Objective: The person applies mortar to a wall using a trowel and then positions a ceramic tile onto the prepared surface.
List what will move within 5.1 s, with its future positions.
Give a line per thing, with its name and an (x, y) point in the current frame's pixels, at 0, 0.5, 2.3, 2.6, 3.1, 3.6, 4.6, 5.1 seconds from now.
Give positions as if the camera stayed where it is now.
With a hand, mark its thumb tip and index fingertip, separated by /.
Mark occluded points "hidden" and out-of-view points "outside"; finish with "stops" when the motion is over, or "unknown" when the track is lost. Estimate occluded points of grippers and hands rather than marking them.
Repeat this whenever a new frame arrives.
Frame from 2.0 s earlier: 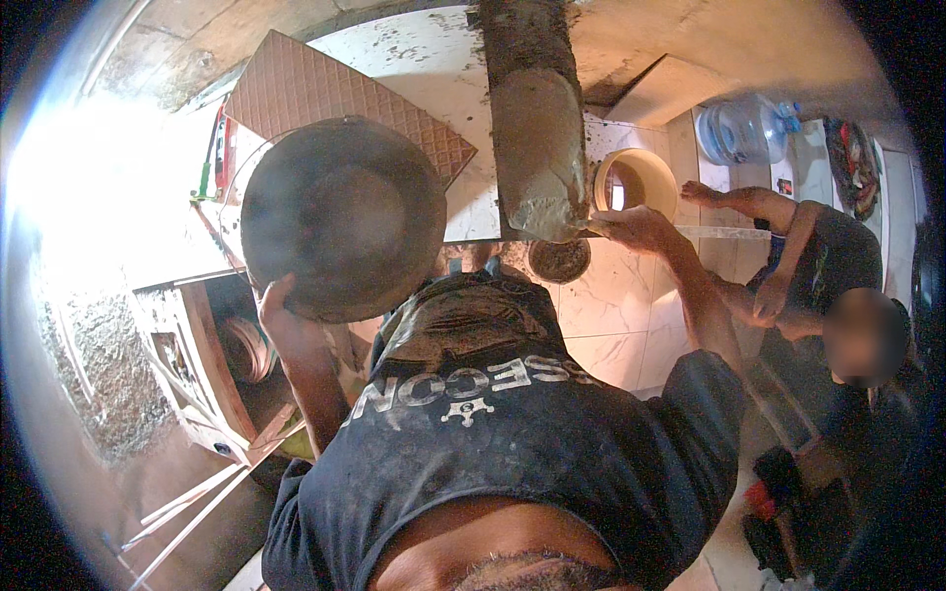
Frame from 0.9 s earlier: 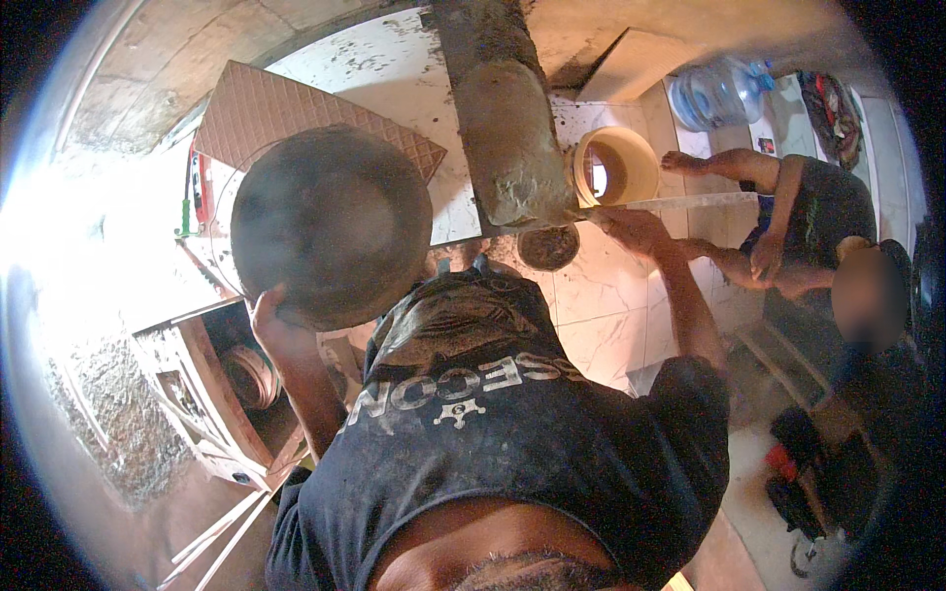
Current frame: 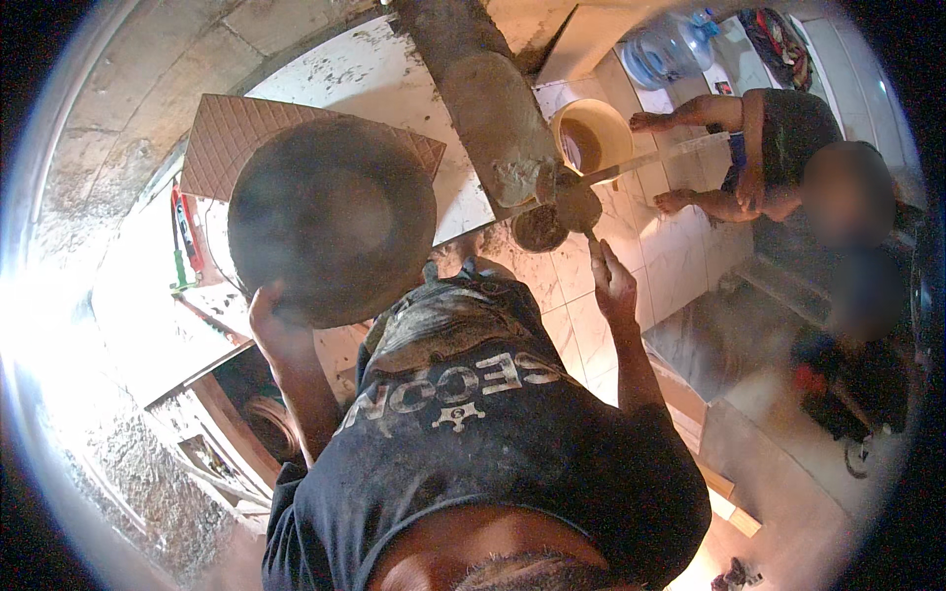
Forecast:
dark mortar bucket: (331, 222) (315, 240) (358, 232) (357, 220) (362, 214) (366, 217) (357, 198) (303, 216)
wooden-handled trowel: (582, 217) (567, 198) (534, 158) (551, 187) (541, 146) (517, 95) (531, 71) (339, 186)
left hand: (274, 285)/(277, 265) (262, 299)/(267, 285) (318, 309)/(309, 290) (318, 291)/(306, 275) (322, 286)/(306, 270) (327, 294)/(309, 276) (320, 266)/(320, 256) (293, 265)/(256, 233)
right hand: (597, 262)/(604, 244) (612, 244)/(610, 217) (583, 154)/(568, 146) (596, 186)/(582, 173) (593, 145)/(588, 138) (555, 88)/(544, 77) (592, 133)/(588, 101) (407, 195)/(402, 172)

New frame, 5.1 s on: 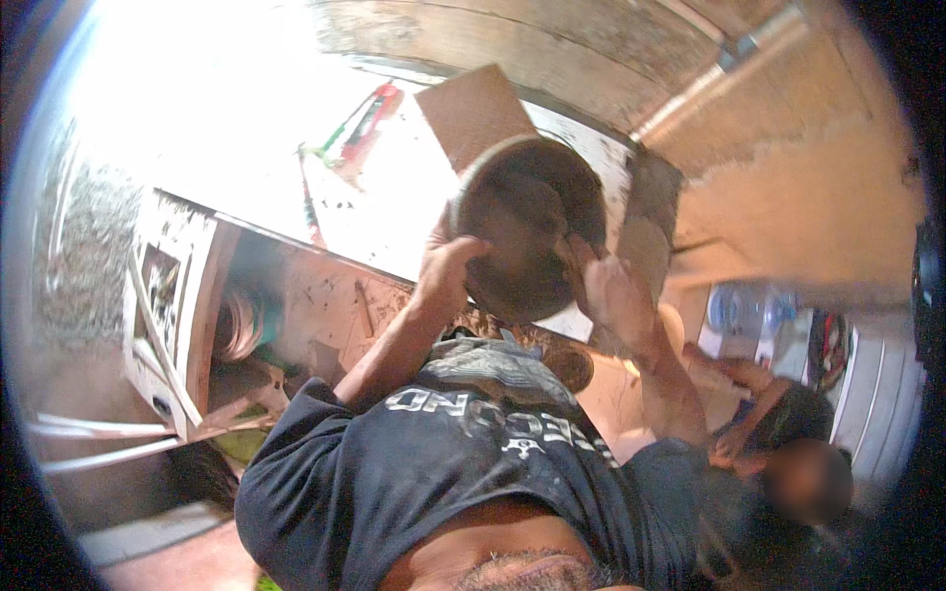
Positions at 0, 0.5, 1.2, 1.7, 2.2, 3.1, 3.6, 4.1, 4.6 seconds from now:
dark mortar bucket: (526, 226) (430, 226) (394, 221) (348, 212) (295, 192) (258, 174) (258, 176) (267, 187) (322, 217)
wooden-handled trowel: (541, 229) (447, 266) (438, 240) (600, 388) (568, 376) hidden hidden (581, 359) (610, 395)
left hand: (484, 245)/(479, 197) (391, 254)/(382, 215) (343, 245)/(338, 221) (303, 231)/(309, 227) (251, 219)/(250, 209) (252, 208)/(239, 202) (257, 210)/(242, 204) (258, 219)/(245, 212) (279, 241)/(263, 226)
right hand: (579, 278)/(584, 261) (480, 299)/(483, 290) (465, 302)/(472, 280) (569, 427)/(577, 419) (553, 398)/(554, 397) (530, 373)/(531, 371) (538, 368)/(537, 369) (544, 395)/(541, 393) (585, 429)/(591, 420)

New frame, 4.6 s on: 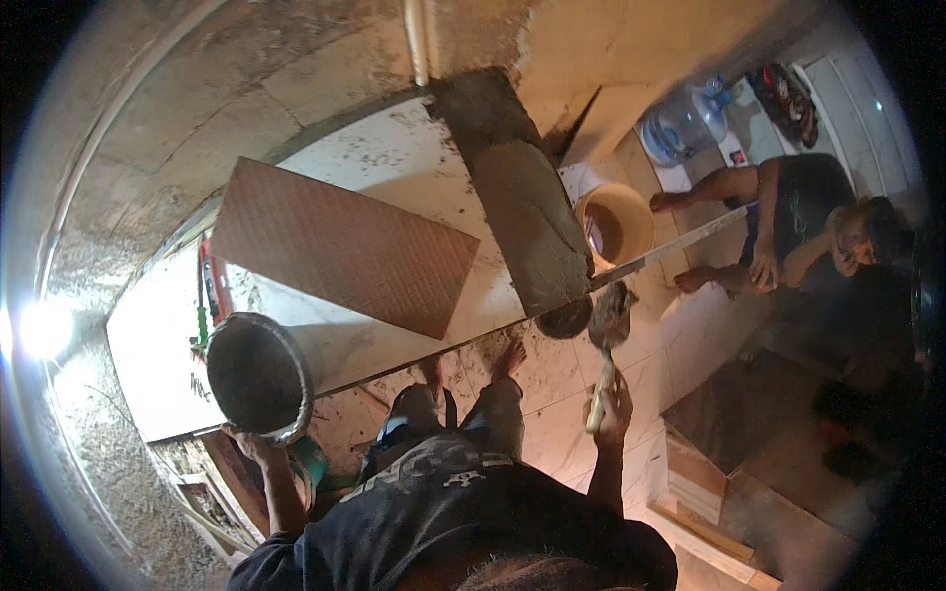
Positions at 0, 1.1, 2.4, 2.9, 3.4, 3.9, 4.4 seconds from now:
wooden-handled trowel: (609, 332) (514, 112) (493, 120) (510, 104) (479, 116) (479, 124) (502, 124)
left hand: (247, 423)/(230, 419) (237, 432)/(242, 408) (243, 433)/(243, 416) (246, 436)/(235, 426) (242, 434)/(247, 416) (245, 439)/(248, 419) (253, 445)/(254, 429)
right hand: (606, 385)/(609, 367) (533, 133)/(537, 114) (509, 125)/(515, 142) (521, 106)/(516, 118) (497, 116)/(496, 130) (497, 134)/(497, 145) (548, 130)/(537, 118)

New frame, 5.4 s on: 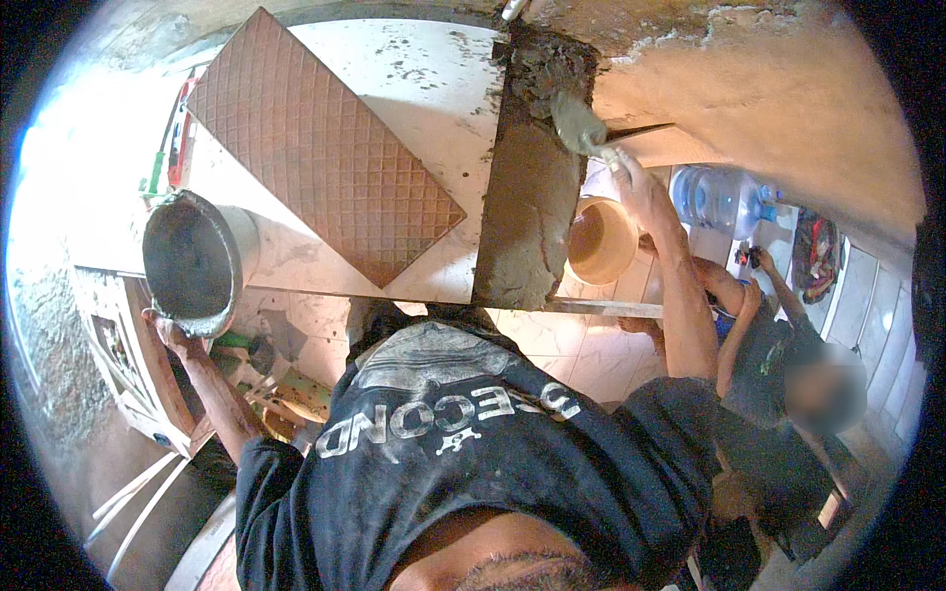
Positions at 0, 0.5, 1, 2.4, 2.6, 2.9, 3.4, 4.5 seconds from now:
wooden-handled trowel: (585, 133) (586, 140) (579, 132) (586, 189) (594, 278) (543, 368) (538, 352) (573, 145)
left hand: (155, 318)/(165, 296) (168, 310)/(174, 304) (173, 309)/(175, 303) (162, 302)/(165, 292) (157, 289)/(161, 279) (153, 271)/(158, 263) (151, 288)/(156, 282) (151, 301)/(155, 290)
right hand: (614, 162)/(613, 149) (616, 169)/(620, 154) (608, 157)/(615, 141) (602, 247)/(601, 239) (582, 338)/(580, 329) (509, 389)/(514, 386) (515, 367)/(513, 368) (612, 162)/(594, 158)

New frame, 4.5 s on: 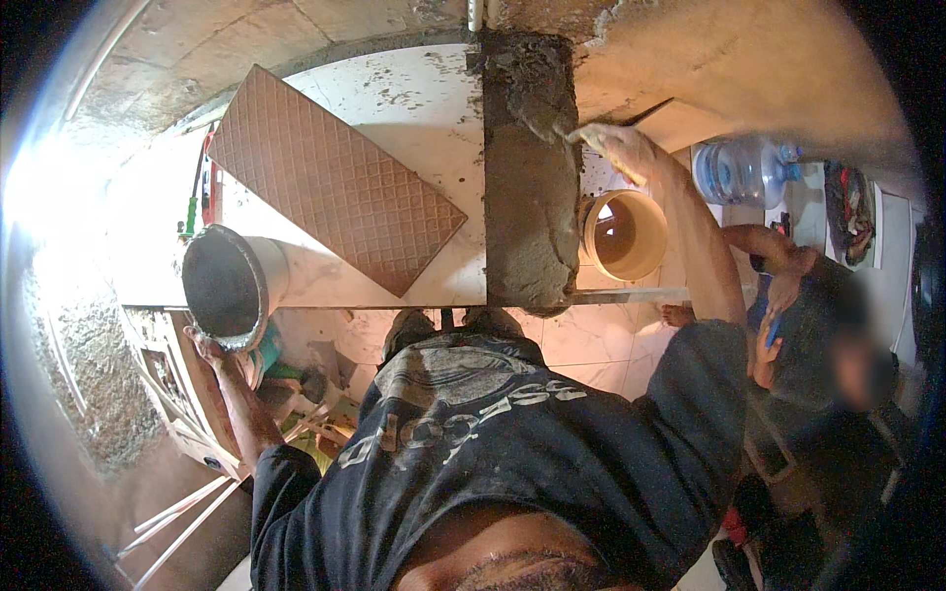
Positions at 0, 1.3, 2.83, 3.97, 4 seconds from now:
wooden-handled trowel: (559, 133) (552, 85) (545, 109) (464, 86) (458, 84)
right hand: (599, 140)/(585, 142) (596, 98)/(584, 76) (577, 143)/(581, 121) (469, 119)/(489, 106) (466, 118)/(487, 103)

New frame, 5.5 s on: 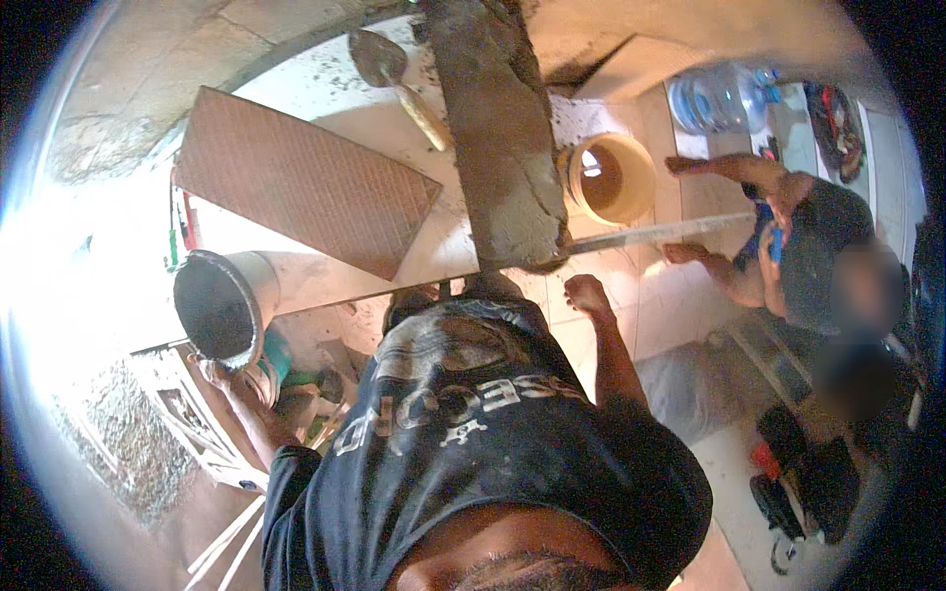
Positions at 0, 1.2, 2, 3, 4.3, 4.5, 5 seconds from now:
wooden-handled trowel: (392, 77) (508, 78) (518, 48) (519, 43) (510, 62) (515, 58) (504, 77)
right hand: (561, 283)/(565, 287) (538, 89)/(537, 79) (528, 69)/(537, 65) (511, 53)/(509, 53) (522, 71)/(519, 69) (531, 65)/(525, 61) (520, 88)/(526, 82)

